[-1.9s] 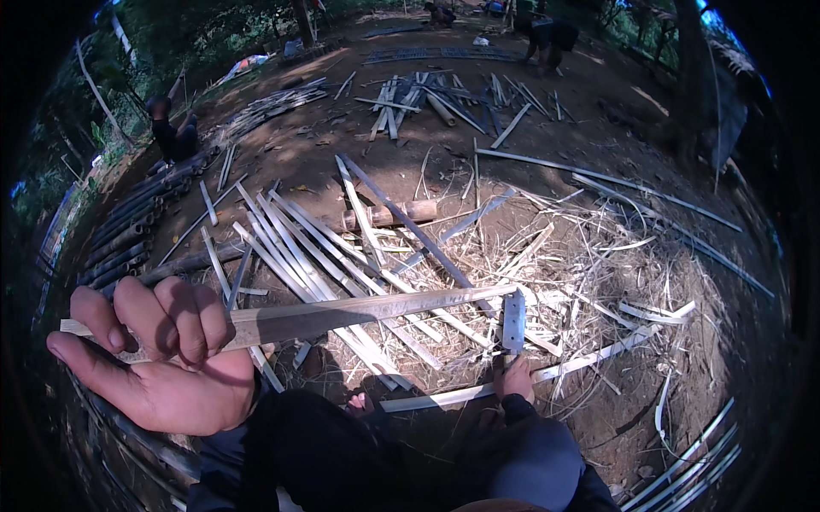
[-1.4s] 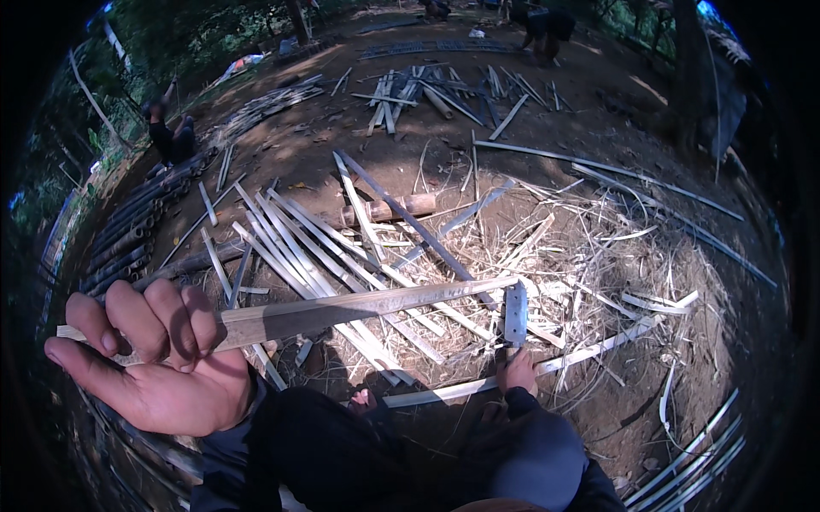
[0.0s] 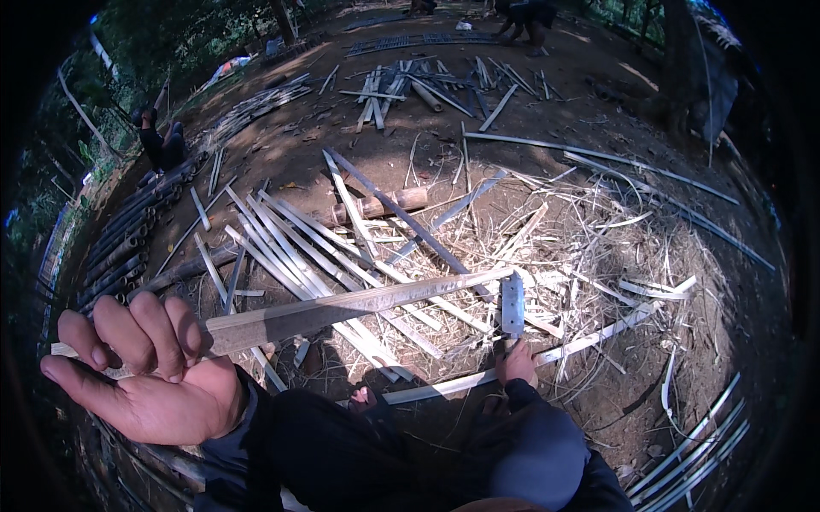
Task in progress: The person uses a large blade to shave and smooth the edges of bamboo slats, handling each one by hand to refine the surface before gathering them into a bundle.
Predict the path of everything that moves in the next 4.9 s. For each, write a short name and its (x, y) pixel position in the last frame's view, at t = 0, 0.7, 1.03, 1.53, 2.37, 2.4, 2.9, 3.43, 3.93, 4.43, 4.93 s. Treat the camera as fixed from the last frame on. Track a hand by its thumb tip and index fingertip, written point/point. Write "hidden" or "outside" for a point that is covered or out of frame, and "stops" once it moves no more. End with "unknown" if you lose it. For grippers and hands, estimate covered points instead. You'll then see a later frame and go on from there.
large blade with holes and wooden handle: (512, 314) (511, 312) (515, 306) (438, 337) (484, 298) (474, 298) (469, 319) (540, 315) (555, 320) (546, 324) (547, 298)
bamboo slat with pale and dark faces: (327, 310) (371, 304) (386, 286) (405, 264) (424, 303) (425, 305) (401, 308) (408, 307) (438, 305) (393, 272) (448, 316)
left hand: (56, 365)/(109, 365) (61, 362)/(105, 368) (41, 352)/(88, 374) (66, 288)/(123, 302) unknown
right hand: (503, 355)/(521, 342) (499, 357)/(519, 344) (499, 340)/(512, 335) (453, 383)/(461, 370) (493, 352)/(509, 348) (491, 356)/(507, 348) (505, 366)/(519, 357) (546, 347)/(554, 353) (557, 343)/(562, 354) (540, 355)/(553, 364) (551, 288)/(536, 284)

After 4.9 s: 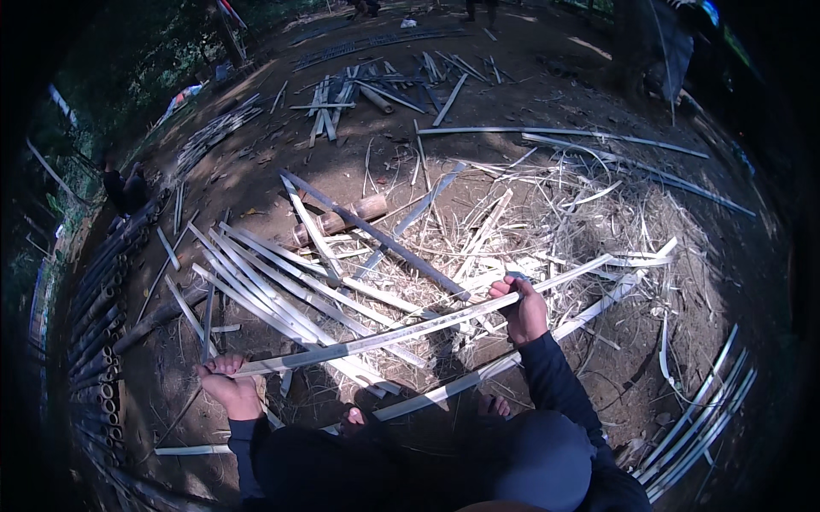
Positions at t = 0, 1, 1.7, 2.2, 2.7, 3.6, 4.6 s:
bamboo slat with pale and dark faces: (416, 329) (357, 289) (359, 283) (282, 277) (252, 294) (237, 297) (405, 268)
left hand: (195, 363)/(210, 367) (125, 451)/(113, 434) (106, 252)/(142, 290) (103, 267)/(154, 254) (131, 335)/(149, 315) (106, 348)/(103, 347) (399, 262)/(408, 296)
right hand: (522, 279)/(505, 278) (328, 298)/(348, 292) (514, 290)/(522, 294) (492, 300)/(508, 266) (449, 284)/(448, 276) (478, 259)/(491, 254) (384, 310)/(373, 304)

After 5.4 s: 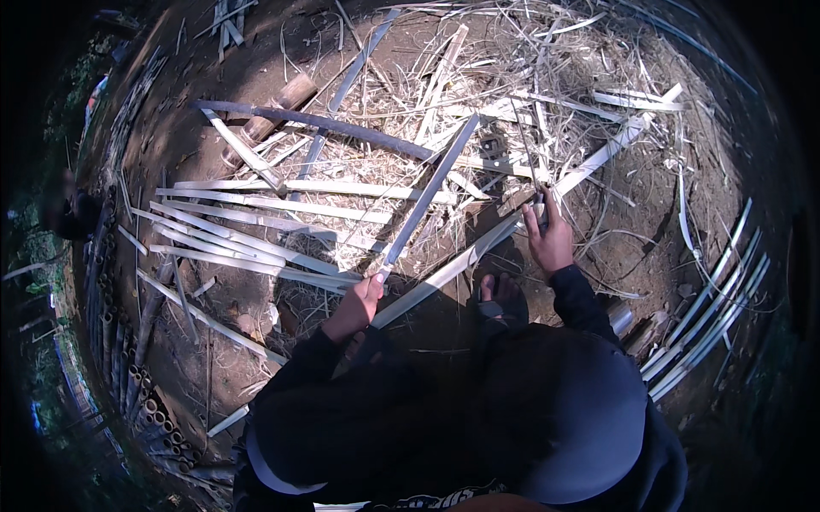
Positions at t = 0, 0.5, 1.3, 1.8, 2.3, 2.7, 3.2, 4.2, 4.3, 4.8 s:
large blade with holes and wooden handle: (530, 164) (484, 165) (446, 192) (438, 213) (492, 155) (480, 173) (506, 148) (454, 203) (428, 239) (488, 164)
bamboo slat with pale and dark faces: (391, 259) (391, 261) (377, 263) (381, 264) (374, 254) (374, 265) (391, 269) (398, 276) (392, 277) (394, 281)
left hand: (379, 276)/(377, 293) (386, 275)/(381, 281) (374, 276)/(364, 283) (382, 276)/(371, 276) (378, 276)/(366, 274) (372, 281)/(361, 284) (385, 286)/(382, 306) stops
right hand: (528, 210)/(542, 189) (513, 214)/(514, 189) (492, 228)/(488, 198) (492, 245)/(486, 216) (519, 196)/(519, 174) (516, 213)/(514, 188) (522, 190)/(524, 169) (495, 249)/(494, 221) (488, 265)/(480, 238) (517, 208)/(520, 184)

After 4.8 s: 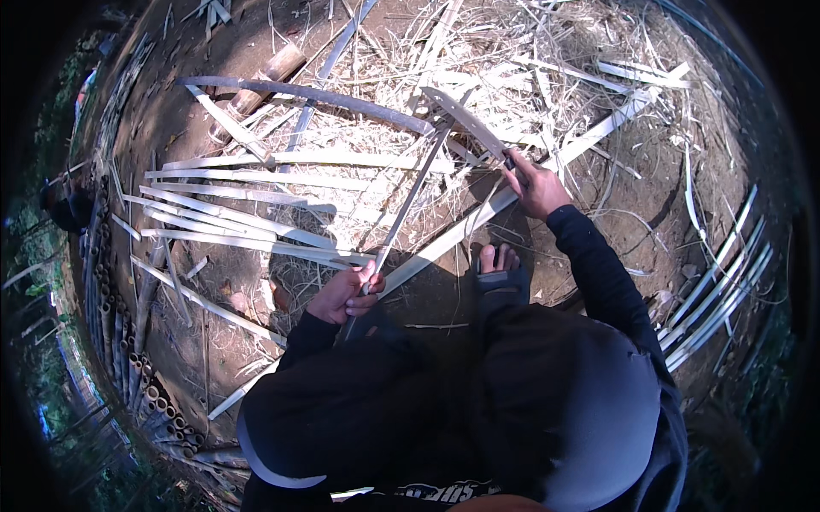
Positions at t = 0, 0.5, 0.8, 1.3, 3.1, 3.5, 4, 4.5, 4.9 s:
large blade with holes and wooden handle: (475, 129) (491, 131) (486, 143) (486, 143) (514, 135) (535, 52) (441, 84) (463, 65) (396, 145)
bamboo slat with pale and dark faces: (382, 256) (342, 241) (252, 164) (147, 111) (253, 105) (320, 130) (358, 141) (372, 150) (368, 167)
left hand: (371, 260)/(371, 283) (335, 254)/(336, 273) (245, 186)/(269, 208) (117, 133)/(170, 99) (226, 167)/(261, 206) (285, 183)/(312, 215) (325, 199)/(346, 222) (344, 204)/(357, 226) (348, 210)/(357, 236)
right hand: (508, 175)/(511, 150) (513, 184)/(518, 159) (427, 191)/(426, 162) (374, 172)/(375, 186) (524, 161)/(532, 143) (565, 119)/(544, 119) (493, 125)/(486, 147) (491, 126)/(482, 142) (476, 162)/(474, 182)

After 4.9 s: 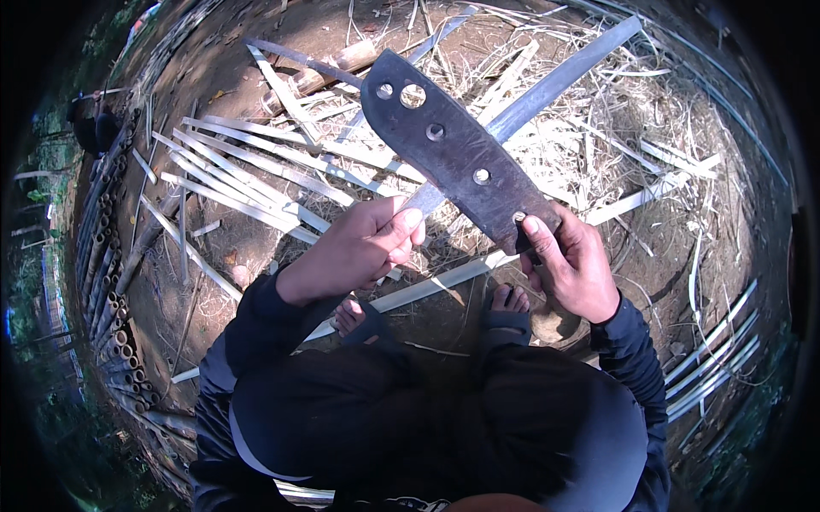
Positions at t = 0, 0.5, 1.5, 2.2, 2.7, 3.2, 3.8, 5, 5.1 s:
large blade with holes and wooden handle: (469, 168) (505, 142) (556, 132) (532, 151) (483, 182) (462, 203) (501, 167) (461, 198) (514, 155)
bamboo slat with pale and dark faces: (448, 179) (459, 176) (465, 184) (465, 186) (457, 193) (454, 198) (459, 201) (449, 202) (453, 197)
left hand: (418, 213)/(416, 241) (416, 230)/(414, 250) (418, 236)/(416, 259) (417, 232)/(411, 261) (421, 235)/(415, 259) (414, 243)/(414, 260) (412, 246)/(411, 259) (404, 248)/(408, 255) (406, 249)/(411, 256)
right hand: (546, 207)/(534, 223) (561, 196)/(549, 203) (572, 203)/(557, 216) (565, 218)/(555, 226) (547, 236)/(547, 239) (536, 238)/(531, 252) (550, 224)/(544, 234) (527, 239)/(528, 254) (541, 221)/(539, 246)

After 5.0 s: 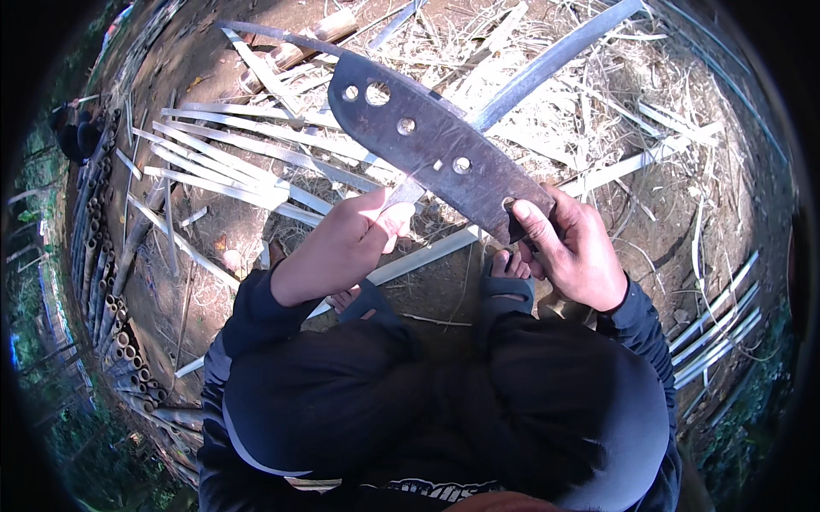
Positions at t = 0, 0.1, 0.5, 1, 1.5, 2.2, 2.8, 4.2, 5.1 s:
large blade with holes and wooden handle: (451, 157) (508, 109) (513, 99) (554, 98) (550, 90) (609, 96) (602, 92) (528, 148) (542, 124)
bamboo slat with pale and dark faces: (438, 164) (443, 158) (454, 143) (486, 178) (484, 185) (493, 183) (482, 166) (483, 172) (488, 164)
left hand: (392, 217)/(398, 223) (395, 217)/(400, 224) (432, 176)/(435, 200) (463, 189)/(457, 174) (457, 194)/(465, 190) (352, 257)/(357, 277) (392, 238)/(389, 250) (418, 213)/(432, 226) (397, 247)/(402, 259)
right hand: (527, 200)/(528, 217) (541, 181)/(540, 208) (532, 151)/(529, 161) (519, 131)/(523, 129) (517, 134)/(524, 134) (585, 110)/(586, 115) (591, 111)/(593, 110) (565, 217)/(558, 173) (570, 177)/(568, 143)

